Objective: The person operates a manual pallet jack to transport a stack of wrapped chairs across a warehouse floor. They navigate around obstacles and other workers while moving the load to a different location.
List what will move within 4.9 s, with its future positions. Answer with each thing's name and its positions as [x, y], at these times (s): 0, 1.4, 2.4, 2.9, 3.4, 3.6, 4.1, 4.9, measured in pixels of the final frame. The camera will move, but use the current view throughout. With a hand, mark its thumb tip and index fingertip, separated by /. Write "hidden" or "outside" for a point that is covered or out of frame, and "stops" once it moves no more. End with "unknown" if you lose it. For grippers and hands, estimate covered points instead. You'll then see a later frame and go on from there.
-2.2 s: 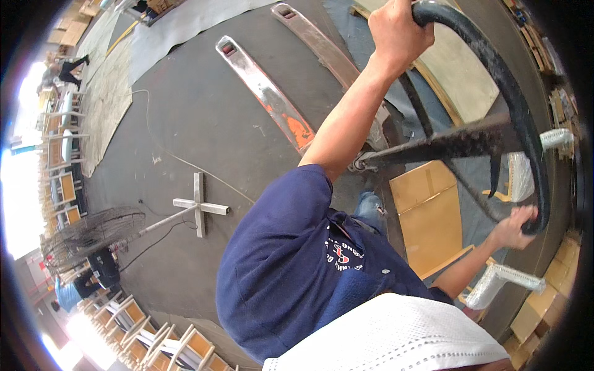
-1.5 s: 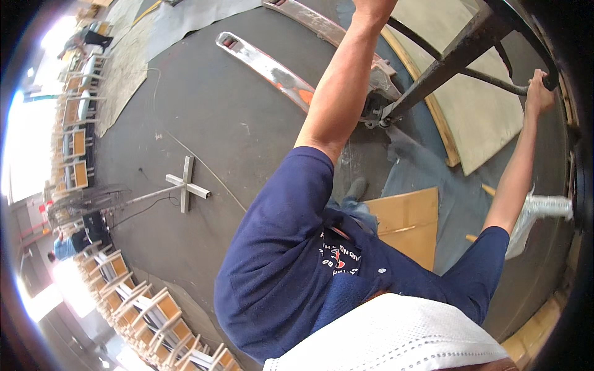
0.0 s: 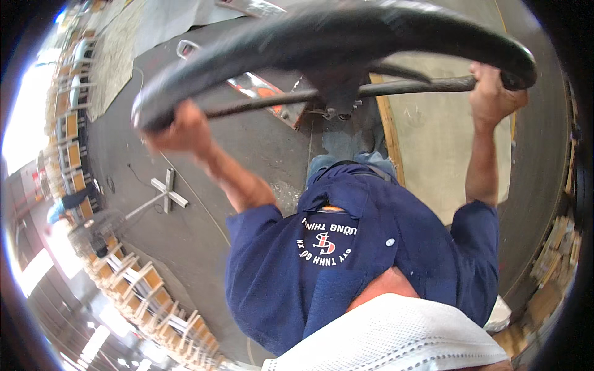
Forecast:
orange manual pallet jack with black handle: [320, 100] [241, 24] outside outside outside outside [133, 10] [95, 47]
left hand: [166, 92]/[164, 92] outside outside outside [122, 0]/[118, 3] [116, 4]/[113, 7] [90, 50]/[88, 55] [64, 103]/[65, 104]
right hand: [484, 51]/[483, 48] outside unknown

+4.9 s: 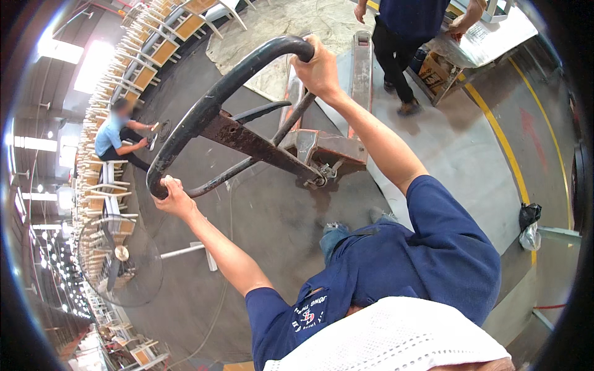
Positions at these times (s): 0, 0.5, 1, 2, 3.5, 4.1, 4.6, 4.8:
orange manual pallet jack with black handle: [320, 151] [238, 101] [213, 63] [209, 65] [208, 45] [217, 14] outside outside
left hand: [166, 176]/[166, 179] [157, 106]/[157, 106] [159, 83]/[157, 79] [172, 73]/[182, 61] [179, 54]/[184, 54] [197, 5]/[199, 4] outside outside
right hand: [292, 56]/[300, 45] [269, 38]/[272, 32] [267, 34]/[266, 25] [287, 1]/outside outside outside outside outside

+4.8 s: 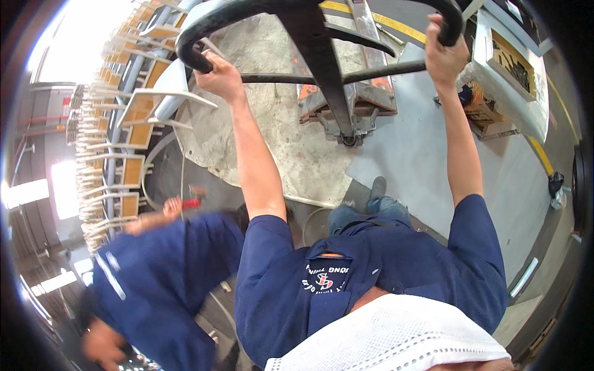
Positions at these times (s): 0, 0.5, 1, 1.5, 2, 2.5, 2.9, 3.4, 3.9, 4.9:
orange manual pallet jack with black handle: [345, 102] outside outside outside outside outside hidden hidden hidden hidden
left hand: [208, 55]/[212, 53] outside outside outside unknown
right hand: [433, 24]/[432, 19] outside outside unknown

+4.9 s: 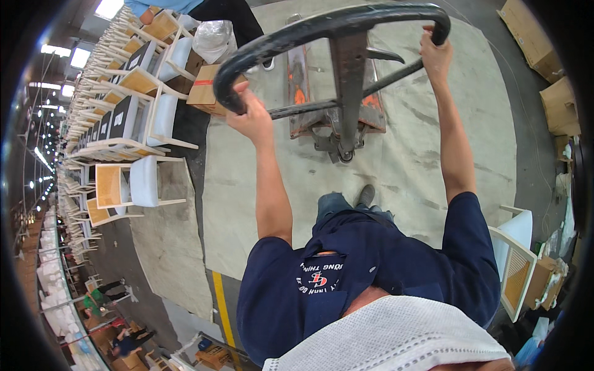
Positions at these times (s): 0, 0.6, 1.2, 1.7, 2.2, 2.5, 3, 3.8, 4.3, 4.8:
orange manual pallet jack with black handle: [339, 116] [324, 27] outside outside outside outside outside outside outside outside
left hand: [243, 90]/[247, 87] [227, 9]/[229, 7] outside outside outside outside outside outside outside outside
right hand: [424, 33]/[421, 30] outside outside outside outside outside outside outside outside outside

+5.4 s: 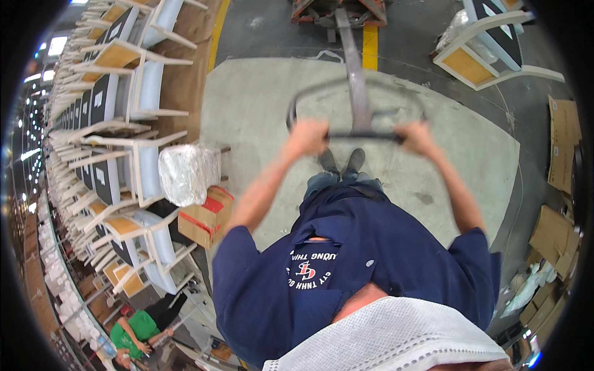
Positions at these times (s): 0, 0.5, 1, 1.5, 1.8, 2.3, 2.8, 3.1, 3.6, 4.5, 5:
orange manual pallet jack with black handle: [341, 16] [347, 8] [358, 7] [376, 11] [372, 22] [362, 7] [356, 7] [374, 8] [375, 14] [379, 16] [402, 36]
left hand: [323, 133]/[320, 126] [323, 163]/[321, 158] [327, 159]/[326, 153] [329, 129]/[330, 113] [325, 92]/[323, 73] [331, 149]/[328, 141] [330, 159]/[329, 151] [327, 43]/[323, 28] [331, 121]/[329, 110] [333, 85]/[334, 74] [303, 14]/[298, 5]
right hand: [398, 135]/[397, 126] [383, 166]/[384, 158] [389, 160]/[390, 157] [403, 129]/[405, 120] [411, 93]/[409, 85] [398, 148]/[395, 140] [388, 156]/[390, 151] [422, 47]/[422, 40] [406, 125]/[405, 115] [424, 86]/[427, 81] [409, 24]/[410, 13]

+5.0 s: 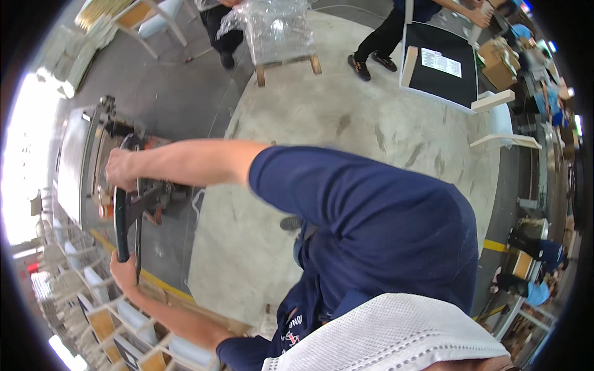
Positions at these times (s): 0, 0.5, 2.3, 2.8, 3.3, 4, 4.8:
left hand: [135, 251]/[129, 250] [241, 254]/[233, 254] unknown
right hand: [141, 180]/[133, 175] [248, 200]/[244, 196] [216, 240]/[215, 232] [149, 234]/[151, 229] [75, 240]/[75, 237] [58, 184]/[58, 181] [69, 133]/[71, 132]

